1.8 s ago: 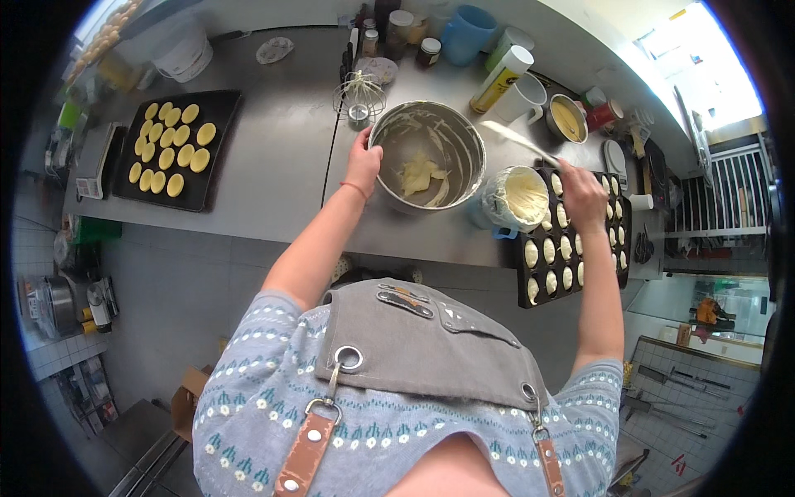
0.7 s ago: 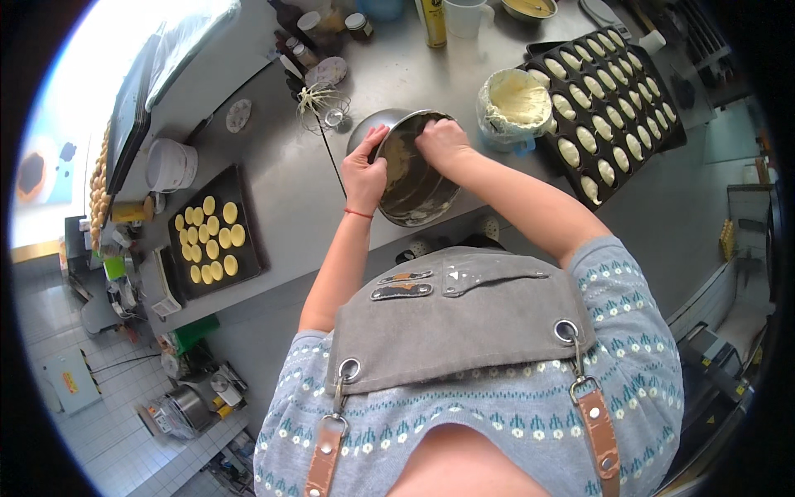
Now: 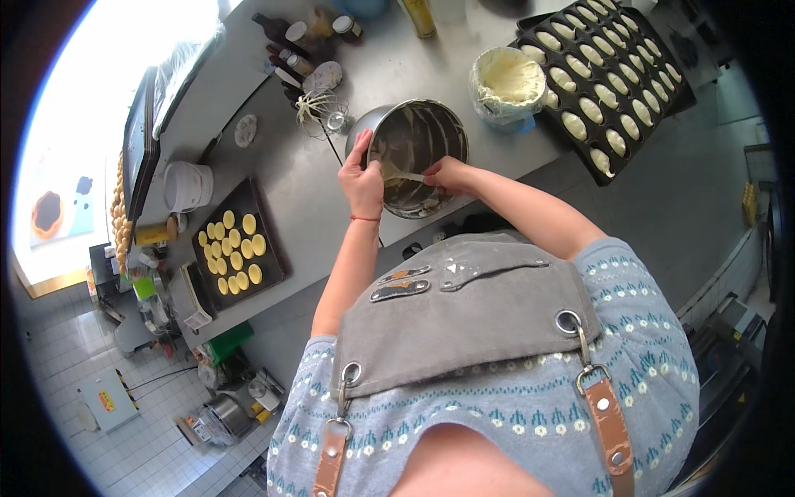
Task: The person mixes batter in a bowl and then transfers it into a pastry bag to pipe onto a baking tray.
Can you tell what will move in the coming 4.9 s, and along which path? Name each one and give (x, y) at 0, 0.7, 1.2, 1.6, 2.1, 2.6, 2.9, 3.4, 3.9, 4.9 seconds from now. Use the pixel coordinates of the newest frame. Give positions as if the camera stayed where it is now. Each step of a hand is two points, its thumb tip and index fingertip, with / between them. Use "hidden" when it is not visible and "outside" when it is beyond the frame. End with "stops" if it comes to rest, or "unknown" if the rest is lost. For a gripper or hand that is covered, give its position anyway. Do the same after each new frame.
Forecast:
large steel mixing bowl: (411, 159) (395, 105) (394, 104) (394, 104) (394, 104) (402, 101) (399, 134) (423, 151) (401, 134) (385, 115)
white spatula: (407, 175) (526, 67) (544, 85) (576, 95) (548, 62) (425, 88) (367, 90) (442, 168) (454, 133) (561, 115)
left hand: (372, 163)/(369, 132) (361, 138)/(340, 122) (475, 110)/(494, 118) (474, 105)/(483, 107) (463, 194)/(449, 199) (358, 128)/(345, 108) (347, 127)/(347, 98) (376, 145)/(379, 113) (355, 154)/(338, 126) (476, 100)/(485, 100)
right hand: (425, 182)/(422, 178) (573, 104)/(566, 88) (594, 105)/(572, 91) (633, 116)/(615, 103) (633, 116)/(610, 79) (493, 84)/(465, 76) (401, 79)/(387, 77) (466, 164)/(464, 164) (493, 155)/(483, 142) (611, 152)/(603, 135)

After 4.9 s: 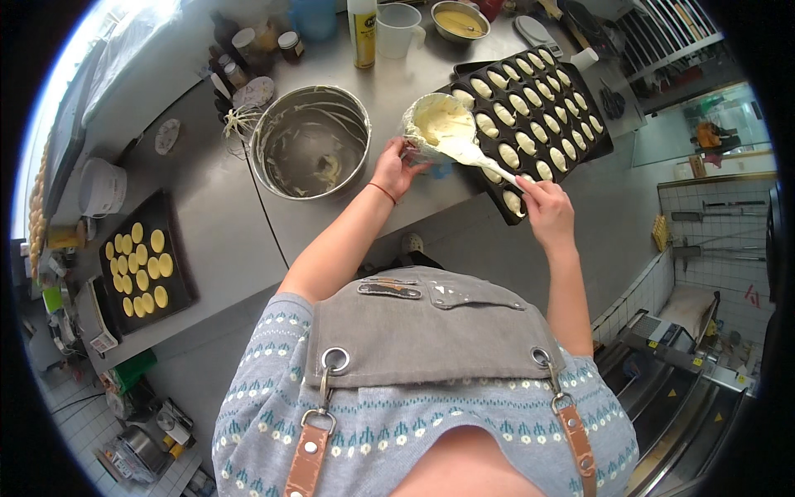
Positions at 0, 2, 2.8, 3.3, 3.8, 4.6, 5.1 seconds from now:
large steel mixing bowl: (311, 143) (320, 167) (316, 139) (316, 139) (316, 139) (333, 169) (348, 182)
white spatula: (484, 162) (317, 171) (480, 151) (525, 147) (314, 134) (316, 165) (336, 178)
blue plastic measuring jug: (430, 155) (429, 155) (429, 155) (432, 157) (391, 141) stops
left hand: (401, 139)/(411, 140) (270, 188)/(258, 159) (398, 165)/(405, 165) (406, 162)/(413, 168) (253, 168)/(254, 157) (282, 174)/(277, 147) (298, 187)/(294, 157)
right hand: (528, 196)/(522, 182) (343, 179)/(342, 183) (523, 180)/(515, 166) (572, 195)/(567, 171) (348, 124)/(344, 124) (334, 154)/(336, 153) (359, 171)/(362, 172)

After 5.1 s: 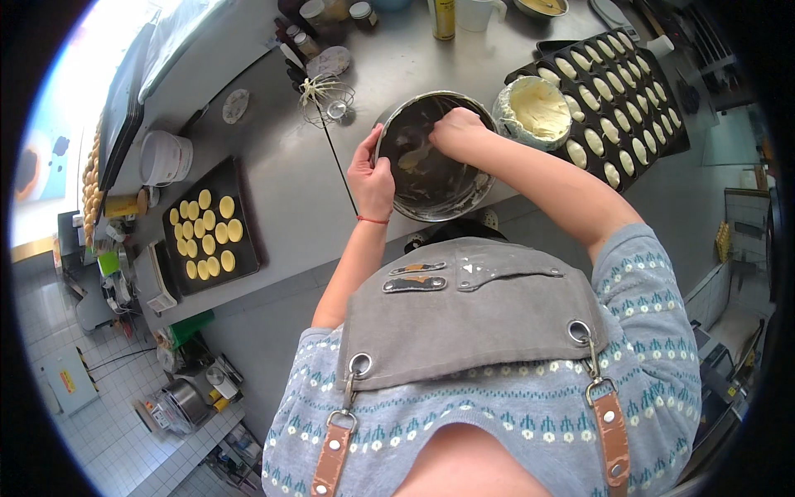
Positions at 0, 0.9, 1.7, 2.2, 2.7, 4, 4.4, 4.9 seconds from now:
large steel mixing bowl: (437, 157) (438, 154) (415, 74) (415, 73) (415, 73) (392, 151) stops
white spatula: (422, 150) (431, 166) (585, 138) (584, 144) (630, 147) (430, 161) (447, 161) (418, 99)
blue plastic measuring jug: (512, 127) (512, 127) (512, 127) (534, 141) (512, 137) stops
left hand: (384, 159)/(380, 128) (392, 155)/(391, 125) (376, 101)/(357, 87) (493, 118)/(501, 123) (461, 132)/(474, 141) (365, 136)/(370, 106) (366, 133)/(372, 105) (363, 129)/(370, 101)
right hand: (447, 145)/(448, 146) (454, 178)/(457, 180) (616, 180)/(615, 161) (615, 182)/(611, 164) (664, 193)/(663, 172) (461, 151)/(445, 146) (478, 167)/(457, 161) (438, 112)/(420, 101)

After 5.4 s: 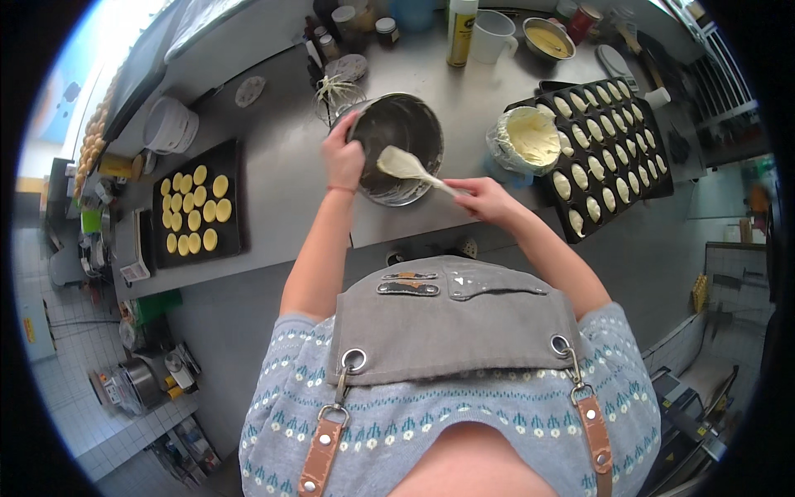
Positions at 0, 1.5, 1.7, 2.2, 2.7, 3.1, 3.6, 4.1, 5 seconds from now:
large steel mixing bowl: (394, 149) (305, 161) stops
white spatula: (422, 175) (565, 174) (584, 182) (559, 137) (327, 167) (313, 183) stops
left hand: (350, 143)/(354, 114) (483, 123)/(495, 130) (479, 124)/(494, 129) (439, 171)/(446, 174) (371, 227)/(381, 237) (395, 217)/(402, 226) (464, 128)/(475, 136) (450, 140)/(460, 143) (425, 117)/(432, 117)
right hand: (458, 203)/(446, 184) (603, 199)/(596, 186) (624, 204)/(617, 192) (586, 182)/(576, 163) (347, 176)/(339, 173) (414, 197)/(423, 205) (542, 195)/(542, 186) (531, 166)/(525, 167) (531, 145)/(536, 144)

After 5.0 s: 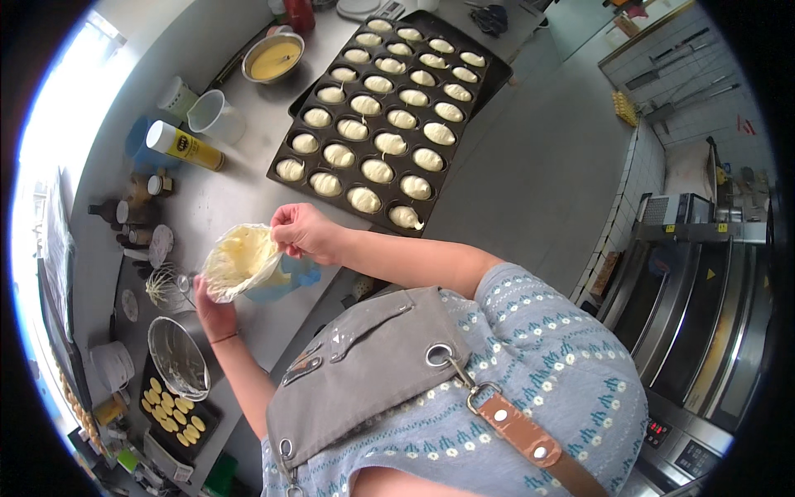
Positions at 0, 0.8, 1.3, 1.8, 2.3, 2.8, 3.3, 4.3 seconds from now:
clear piping bag of batter: (242, 261) (351, 317) (536, 213) (602, 162) (567, 180) (549, 215) (550, 220) (561, 240)
left hand: (201, 282)/(205, 276) (233, 247)/(235, 255) (469, 208)/(451, 156) (562, 123)/(559, 108) (485, 146)/(482, 128) (486, 177)/(481, 155) (501, 192)/(492, 176) (554, 264)/(526, 167)
right hand: (271, 238)/(275, 232) (478, 209)/(503, 216) (584, 159)/(598, 159) (641, 163)/(629, 116) (571, 110)/(560, 106) (553, 164)/(524, 141) (531, 188)/(512, 172) (518, 209)/(503, 210)

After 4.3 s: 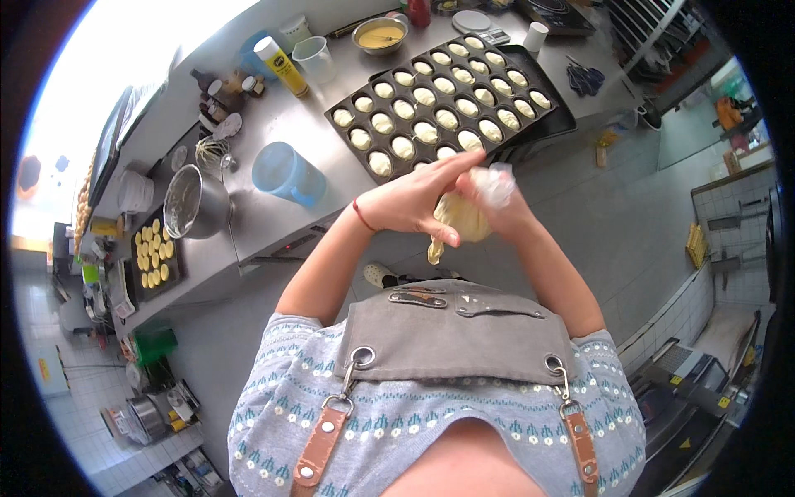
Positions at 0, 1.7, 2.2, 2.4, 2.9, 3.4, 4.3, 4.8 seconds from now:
clear piping bag of batter: (463, 214) (226, 129) (332, 105) (434, 91) (459, 141) (437, 178) (431, 187) (433, 163)
left hand: (460, 248)/(478, 154) (238, 92)/(244, 75) (359, 82)/(376, 75) (413, 91)/(416, 50) (452, 226)/(452, 205) (404, 182)/(439, 177) (410, 178)/(441, 174) (403, 160)/(444, 155)
right hand: (454, 186)/(447, 188) (176, 69)/(192, 100) (304, 77)/(326, 50) (389, 121)/(403, 78) (485, 111)/(473, 127) (443, 149)/(446, 176) (424, 172)/(438, 184) (434, 163)/(437, 146)

